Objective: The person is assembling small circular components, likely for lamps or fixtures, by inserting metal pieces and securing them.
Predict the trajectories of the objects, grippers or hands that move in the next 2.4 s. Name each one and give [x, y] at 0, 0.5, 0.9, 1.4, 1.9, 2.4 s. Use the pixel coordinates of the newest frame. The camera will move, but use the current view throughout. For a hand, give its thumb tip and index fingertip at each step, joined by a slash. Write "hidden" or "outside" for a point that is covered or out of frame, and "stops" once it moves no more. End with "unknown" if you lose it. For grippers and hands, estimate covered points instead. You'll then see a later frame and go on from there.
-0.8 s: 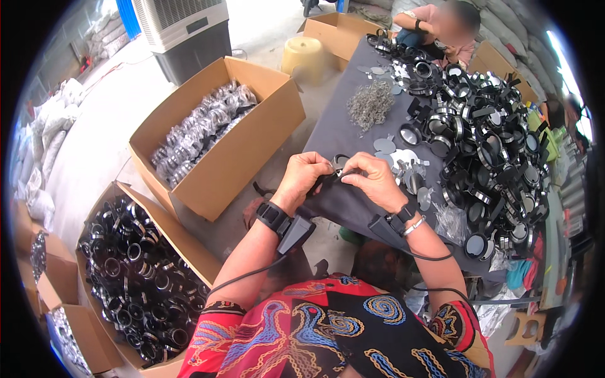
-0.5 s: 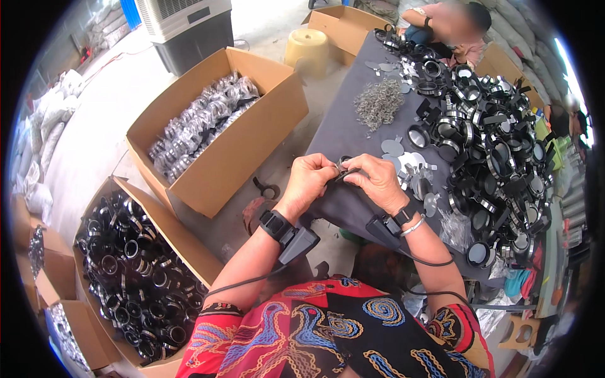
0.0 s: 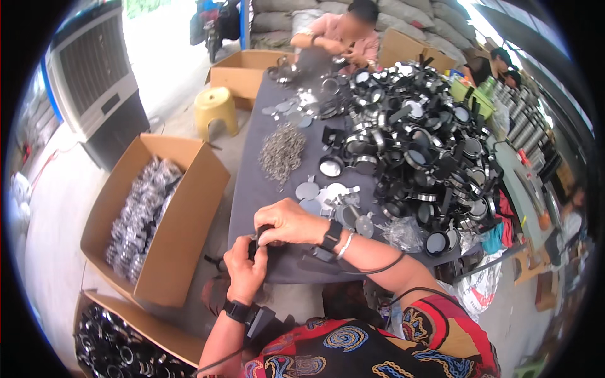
black ring component with metal lid: [262, 237] [278, 223] hidden hidden hidden hidden
left hand: [264, 246]/[257, 242] [266, 239]/[261, 237] [236, 237]/[228, 213] [158, 369]/[159, 368] [208, 352]/[202, 347] [185, 365]/[178, 365]
right hand: [263, 239]/[267, 230] [300, 236]/[298, 234] [429, 70]/[427, 69] [325, 198]/[326, 196] [330, 201]/[327, 196] [348, 196]/[348, 195]

